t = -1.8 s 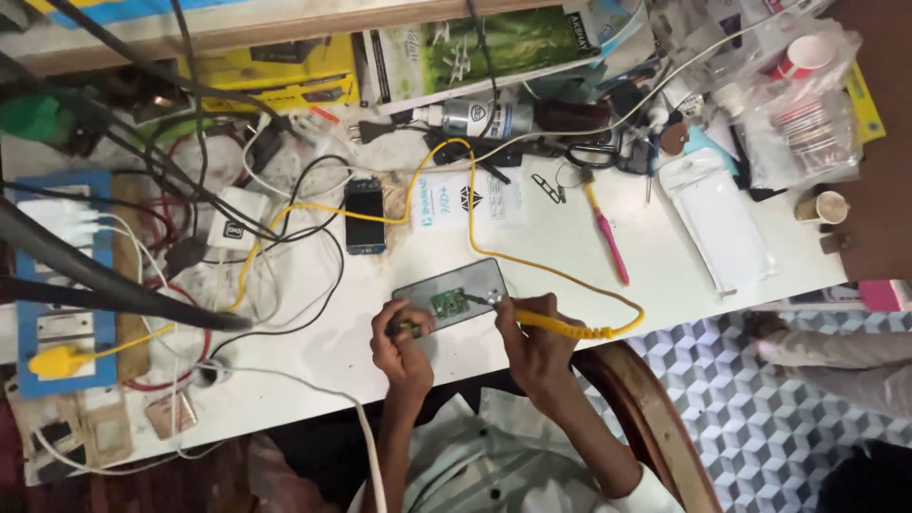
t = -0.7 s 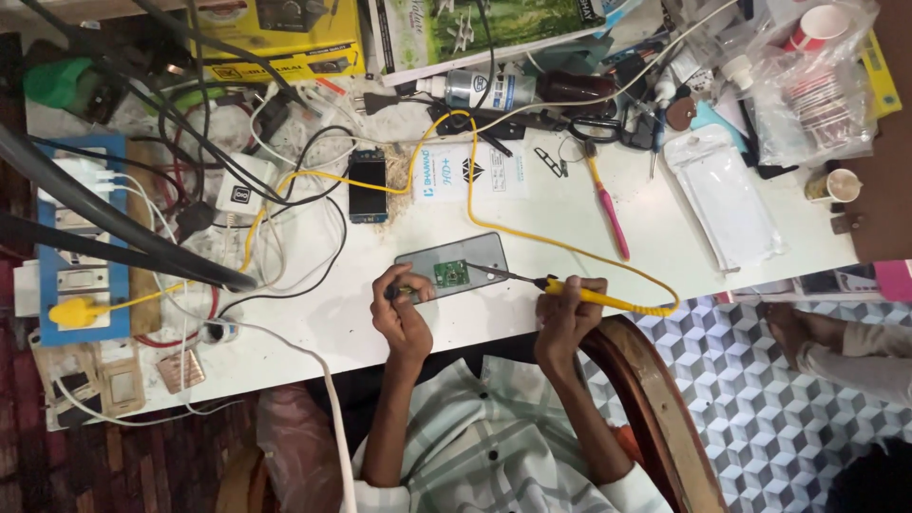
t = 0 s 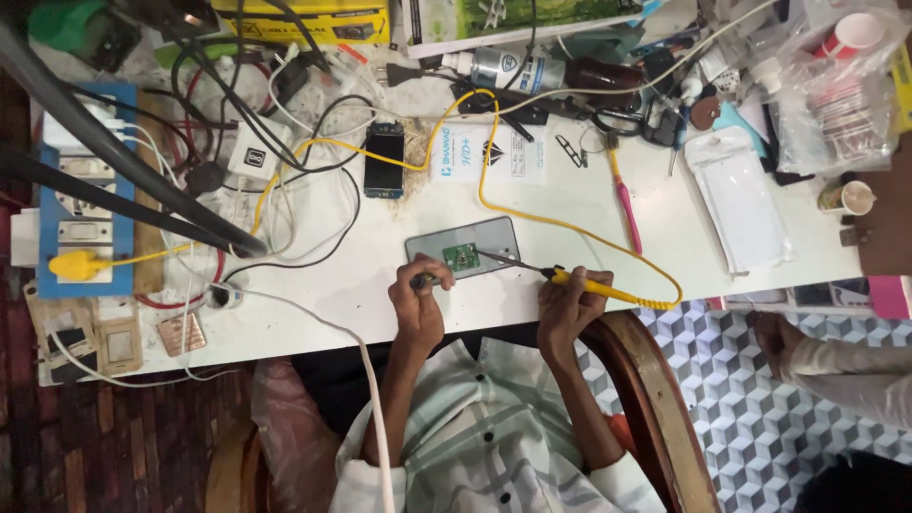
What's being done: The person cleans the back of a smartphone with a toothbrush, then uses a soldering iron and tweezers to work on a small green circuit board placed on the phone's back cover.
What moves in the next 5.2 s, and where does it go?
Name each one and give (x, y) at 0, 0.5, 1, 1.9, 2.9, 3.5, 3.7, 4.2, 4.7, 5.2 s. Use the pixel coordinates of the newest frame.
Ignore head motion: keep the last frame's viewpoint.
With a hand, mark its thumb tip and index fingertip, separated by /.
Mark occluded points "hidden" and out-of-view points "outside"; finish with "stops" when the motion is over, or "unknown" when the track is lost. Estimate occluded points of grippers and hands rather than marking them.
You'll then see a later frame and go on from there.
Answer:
yellow soldering iron: (579, 282) (580, 281) (582, 277) (580, 276) (572, 285) (571, 279) (570, 287) (567, 290) (561, 300) (570, 290)
thin black-handled tool: (422, 281) (413, 280) (422, 278) (433, 283) (389, 252) (419, 257) (430, 259) (411, 254) (414, 259) (424, 260)
left hand: (423, 281)/(433, 265) (413, 277)/(423, 269) (428, 278)/(435, 262) (437, 283)/(446, 263) (457, 268)/(454, 225) (456, 270)/(452, 241) (439, 258)/(447, 254) (416, 254)/(426, 253) (419, 256)/(428, 256) (428, 258)/(435, 254)
right hand: (583, 268)/(580, 279) (584, 269)/(580, 278) (585, 265)/(582, 275) (583, 260)/(583, 271) (573, 267)/(571, 281) (565, 263)/(568, 277) (565, 269)/(568, 282) (560, 275)/(565, 289) (556, 285)/(559, 297) (564, 279)/(566, 281)

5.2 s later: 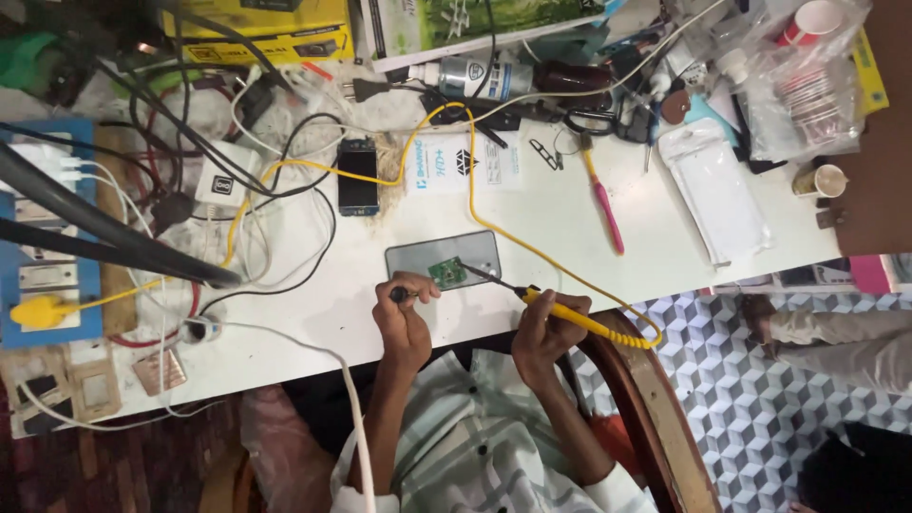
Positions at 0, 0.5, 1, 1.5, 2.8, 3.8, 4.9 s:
yellow soldering iron: (553, 308) (570, 305) (573, 296) (567, 294) (562, 288) (563, 285) (576, 287)
right hand: (546, 298)/(548, 299) (575, 290)/(571, 301) (575, 281)/(572, 293) (569, 280)/(564, 292) (558, 270)/(556, 279) (563, 271)/(559, 280) (581, 272)/(576, 285)

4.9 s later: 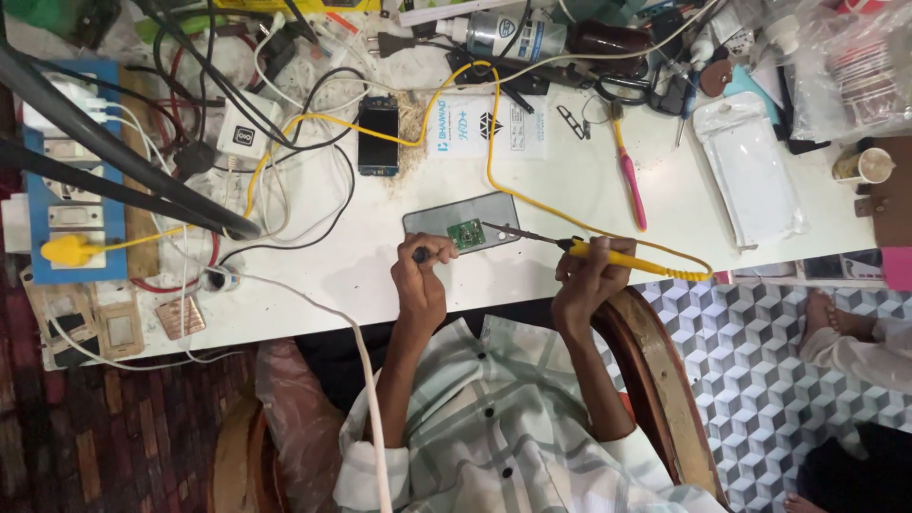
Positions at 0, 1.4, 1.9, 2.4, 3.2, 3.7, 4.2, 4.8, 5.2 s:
yellow soldering iron: (596, 254) (581, 259) (574, 265) (570, 262) (574, 270) (571, 270) (593, 258) (583, 258) (585, 259)
right hand: (602, 239)/(596, 252) (578, 243)/(576, 256) (570, 247)/(569, 259) (568, 246)/(569, 259) (571, 250)/(570, 265) (571, 250)/(569, 265) (598, 245)/(590, 255) (588, 244)/(580, 254) (587, 244)/(581, 253)

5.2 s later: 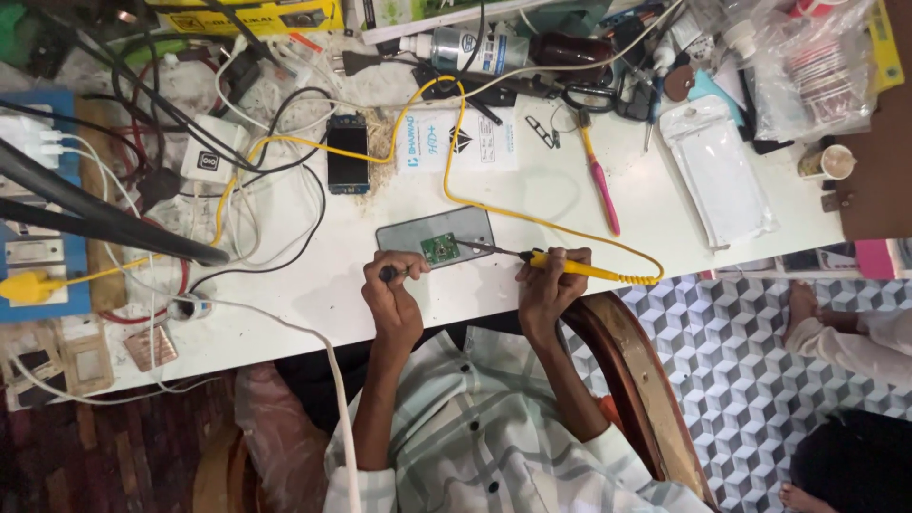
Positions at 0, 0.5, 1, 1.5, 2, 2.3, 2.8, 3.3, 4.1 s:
yellow soldering iron: (560, 264) (536, 272) (568, 261) (561, 264) (560, 265) (551, 275) (524, 281) (530, 265) (568, 270)
right hand: (561, 249)/(555, 258) (529, 261)/(534, 263) (572, 249)/(565, 258) (566, 250)/(561, 257) (562, 252)/(558, 260) (548, 261)/(548, 270) (513, 258)/(511, 263) (508, 247)/(514, 244) (575, 257)/(567, 266)

